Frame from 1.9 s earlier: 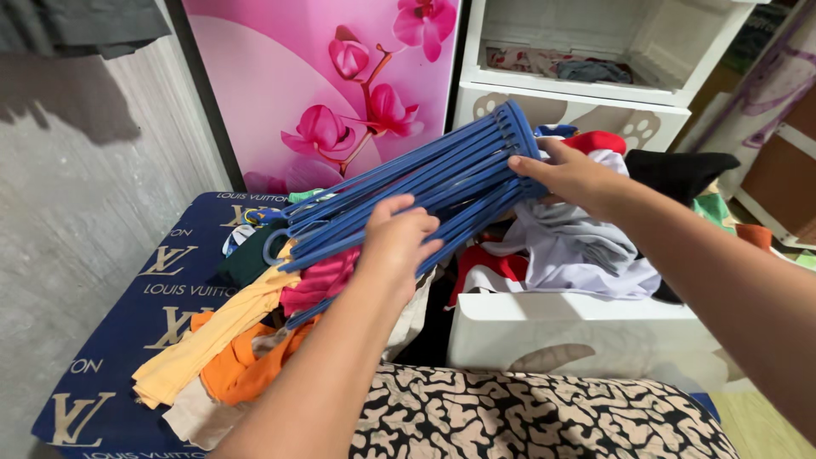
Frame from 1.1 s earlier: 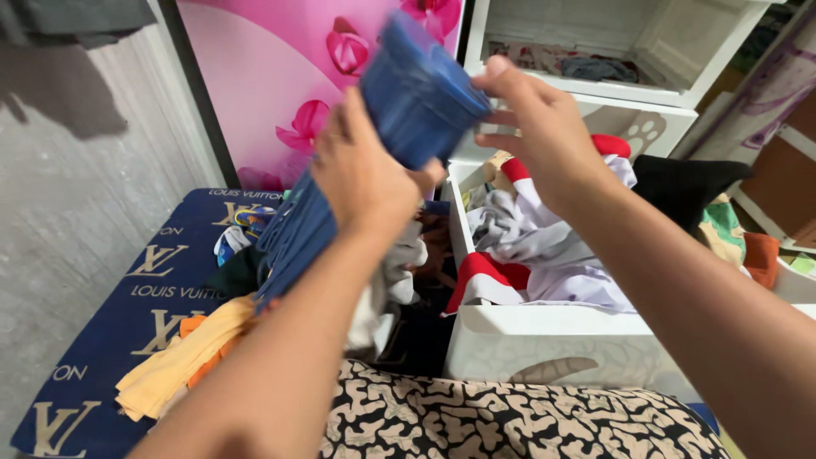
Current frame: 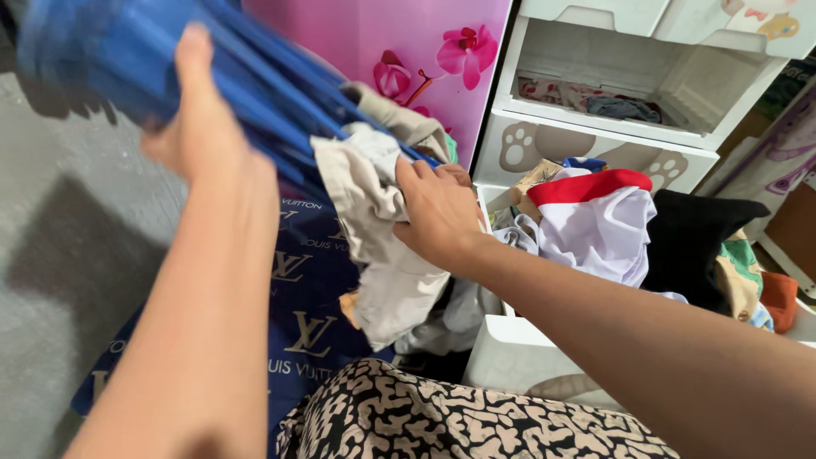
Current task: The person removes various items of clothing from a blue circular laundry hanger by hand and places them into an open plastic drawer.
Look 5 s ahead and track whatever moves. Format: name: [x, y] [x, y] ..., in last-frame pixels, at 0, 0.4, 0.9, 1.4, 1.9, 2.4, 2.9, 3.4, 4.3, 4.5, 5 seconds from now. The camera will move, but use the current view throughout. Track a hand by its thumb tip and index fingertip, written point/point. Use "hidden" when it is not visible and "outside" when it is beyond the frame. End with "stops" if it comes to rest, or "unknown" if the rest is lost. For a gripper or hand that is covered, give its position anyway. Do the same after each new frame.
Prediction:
blue circular laundry hanger: [210, 83] [188, 293] [184, 358] [189, 357] [188, 357] [172, 366] [179, 377] [183, 366] [188, 362] stops
brown bra: [456, 185] [405, 254] [378, 252] [380, 253] [397, 248] [374, 257] [437, 217] [622, 48] [314, 107] [263, 105] [228, 118]
beige garment: [398, 121] [314, 235] [314, 256] stops
blue patterned shorts with white inside: [337, 244] [343, 251] [329, 272] stops
mint green underwear: [447, 147] [400, 211] [336, 222] stops
light gray garment: [376, 153] [312, 291] [343, 323] stops
cream white garment: [383, 261] [336, 344] [328, 365] stops
left hand: [196, 39]/[172, 95] [119, 287]/[136, 300] [312, 331]/[312, 349] [321, 297]/[318, 290] [330, 255]/[318, 254] [322, 260]/[312, 259] [322, 258]/[312, 254] [322, 302]/[311, 305] [332, 129]/[316, 104] [280, 108]/[276, 109] [281, 162]/[279, 161]
right hand: [400, 235]/[405, 184] [373, 323]/[350, 284] [409, 281]/[380, 252] [400, 288]/[393, 266] [356, 261]/[371, 251] [337, 306]/[343, 289] [455, 196]/[454, 182] outside [333, 25]/[317, 23] [373, 102]/[374, 100] [424, 226]/[420, 230]

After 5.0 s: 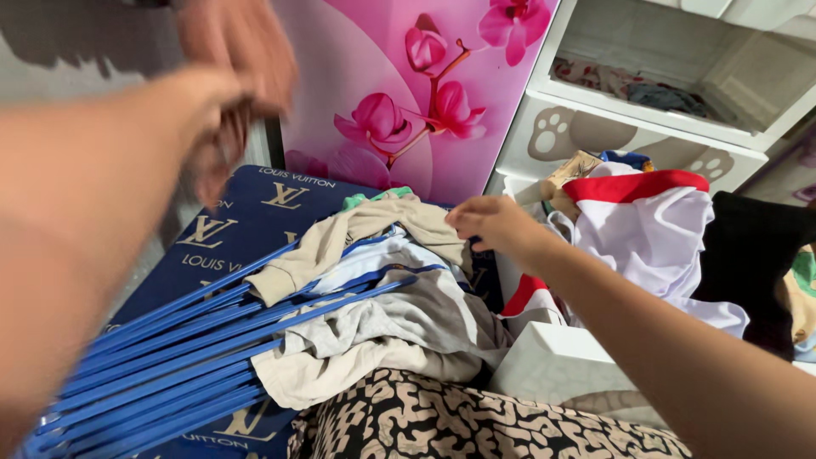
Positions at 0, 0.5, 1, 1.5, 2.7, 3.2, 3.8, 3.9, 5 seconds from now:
blue circular laundry hanger: [179, 370] [179, 370] [179, 370] [170, 398] [165, 412] [163, 416] [145, 405] [142, 412] [187, 395]
brown bra: [236, 70] [225, 226] stops
beige garment: [357, 233] [357, 233] [364, 236] [369, 266] [334, 303] [311, 305] [440, 267] [433, 281] [365, 314]
left hand: [295, 130]/[291, 128] [307, 256]/[304, 251] [339, 287]/[323, 250] [325, 265]/[337, 267] [306, 288]/[291, 284] [287, 291]/[281, 277] [289, 284]/[270, 281] [297, 281]/[279, 273] [162, 307]/[168, 291]
right hand: [458, 217]/[451, 220] [407, 256]/[405, 245] [402, 257]/[399, 239] [421, 257]/[400, 216] [378, 251]/[407, 234] [354, 222]/[348, 217] [733, 3]/outside [661, 62]/[629, 47] [412, 190]/[416, 183]

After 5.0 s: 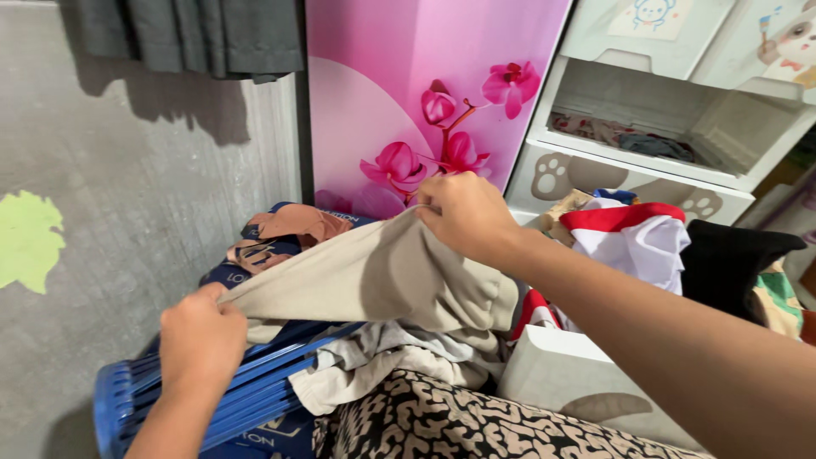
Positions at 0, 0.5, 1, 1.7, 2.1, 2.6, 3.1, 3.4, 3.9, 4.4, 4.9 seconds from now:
beige garment: [389, 274] [404, 242] [375, 279] [641, 132] [561, 248] [534, 247] stops
blue patterned shorts with white inside: [372, 293] [372, 293] [372, 293] [372, 293] [372, 293] [391, 270] [407, 247] [396, 267] [379, 282] [394, 266] [400, 283]
left hand: [225, 304]/[228, 294] [293, 277]/[277, 280] [323, 281]/[305, 297] [305, 293]/[302, 295] [320, 324]/[327, 320] [310, 329]/[319, 320] [328, 264]/[317, 264] [324, 273]/[312, 273] [321, 267]/[309, 267] [329, 280]/[315, 282] [338, 296]/[322, 295]
right hand: [423, 212]/[426, 207] [556, 92]/[546, 91] [413, 284]/[408, 279] [753, 42]/[735, 47] [537, 217]/[533, 215] [443, 287]/[441, 287] [448, 161]/[444, 165] [415, 224]/[411, 203] [384, 338]/[365, 312] [428, 236]/[430, 186] [402, 222]/[396, 203]

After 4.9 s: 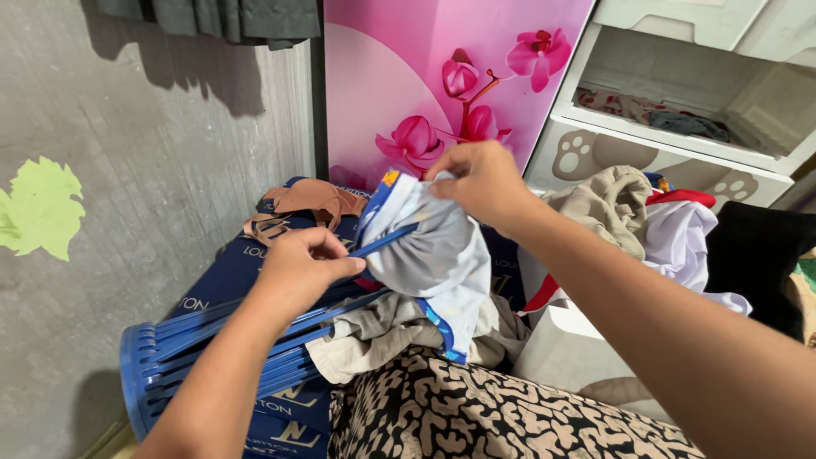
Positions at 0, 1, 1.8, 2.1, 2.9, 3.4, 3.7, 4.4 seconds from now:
blue circular laundry hanger: [255, 347] [251, 343] [260, 342] [245, 335] [255, 340] [263, 335] [273, 328] [263, 329]
blue patterned shorts with white inside: [427, 255] [385, 253] [461, 168] [633, 129] [588, 192] stops
mint green underwear: [400, 227] [400, 227] [400, 227] [400, 227] [400, 227] [400, 227] [397, 227] [383, 209]
left hand: [360, 267]/[344, 266] [341, 236]/[323, 239] [341, 239]/[330, 238] [306, 276]/[311, 261] [323, 321]/[323, 313] [313, 286]/[313, 279] [326, 277]/[318, 272] [306, 247]/[301, 242]
right hand: [428, 193]/[422, 173] [418, 216]/[430, 201] [602, 72]/[573, 64] [660, 100]/[650, 99] [466, 290]/[462, 282] [423, 255]/[418, 243] [418, 237]/[399, 224] [399, 251]/[385, 246]

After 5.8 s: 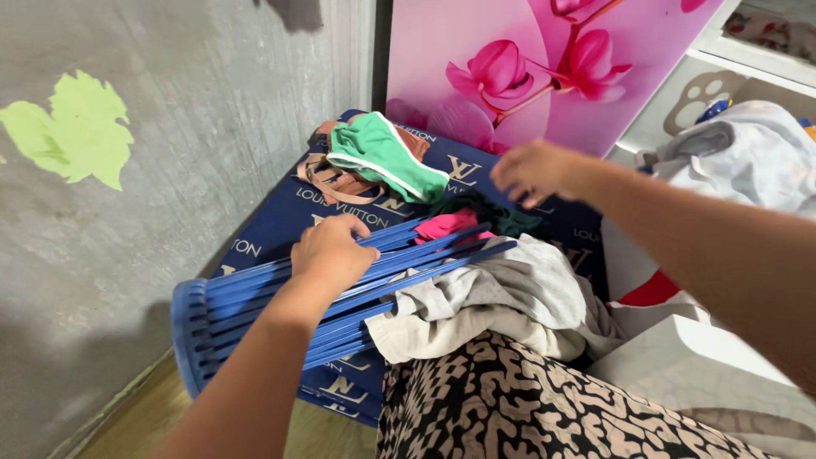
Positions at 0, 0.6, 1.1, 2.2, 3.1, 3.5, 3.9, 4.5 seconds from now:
blue circular laundry hanger: [319, 300] [320, 310] [313, 314] [299, 317] [313, 311] [325, 292] stops
dark green underwear: [485, 212] [516, 138] [462, 144] [612, 184] [456, 183] stops
hot pink underwear: [450, 227] [450, 227] [450, 227] [450, 227] [450, 227] [495, 221] [497, 215] [507, 215]
left hand: [375, 257]/[364, 238] [377, 186]/[366, 193] [372, 188]/[357, 198] [365, 229]/[354, 231] [335, 268]/[348, 248] [350, 236]/[359, 203] [371, 236]/[366, 221] [375, 225]/[366, 211]
right hand: [500, 181]/[492, 178] [530, 88]/[528, 74] [499, 107]/[510, 79] [657, 100]/[657, 96] [548, 94]/[536, 106] [542, 195]/[531, 206] [530, 173]/[525, 191] [526, 175]/[520, 181]

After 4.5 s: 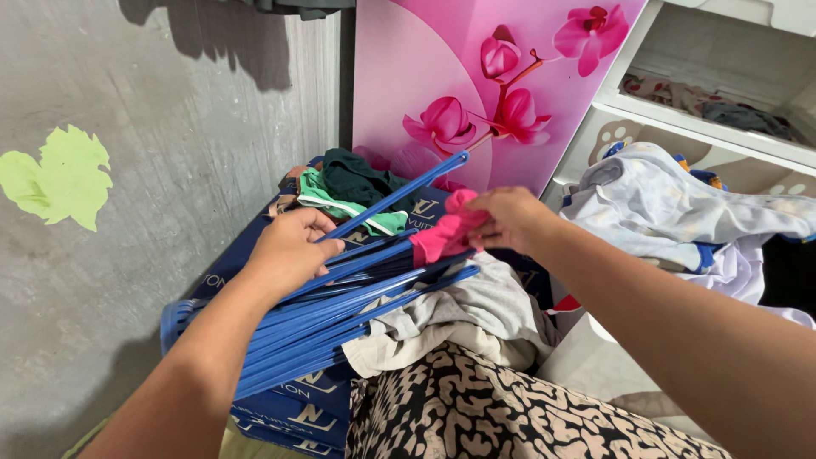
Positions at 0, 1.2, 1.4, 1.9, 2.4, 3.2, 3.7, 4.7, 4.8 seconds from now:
blue circular laundry hanger: [300, 312] [300, 316] [295, 314] [309, 303] [300, 306] [298, 316] [280, 314] [302, 299] [300, 300]
hot pink underwear: [449, 229] [411, 206] [504, 83] [518, 143] [356, 189] stops
light gray garment: [465, 300] [465, 300] [465, 300] [465, 300] [465, 300] [502, 265] [431, 242] [425, 299] [428, 289]
left hand: [342, 247]/[334, 236] [337, 227]/[325, 219] [330, 228]/[316, 218] [371, 315]/[342, 259] [343, 324]/[342, 294] [358, 324]/[356, 305] [333, 248]/[315, 238] [350, 275]/[352, 264] [351, 279]/[352, 266]
right hand: [471, 201]/[468, 207] [482, 124]/[465, 133] [621, 21]/[598, 33] [561, 56]/[549, 63] [494, 224]/[480, 209] [567, 173]/[569, 175] [551, 264]/[541, 263] [382, 236]/[388, 220] [389, 227]/[392, 209]

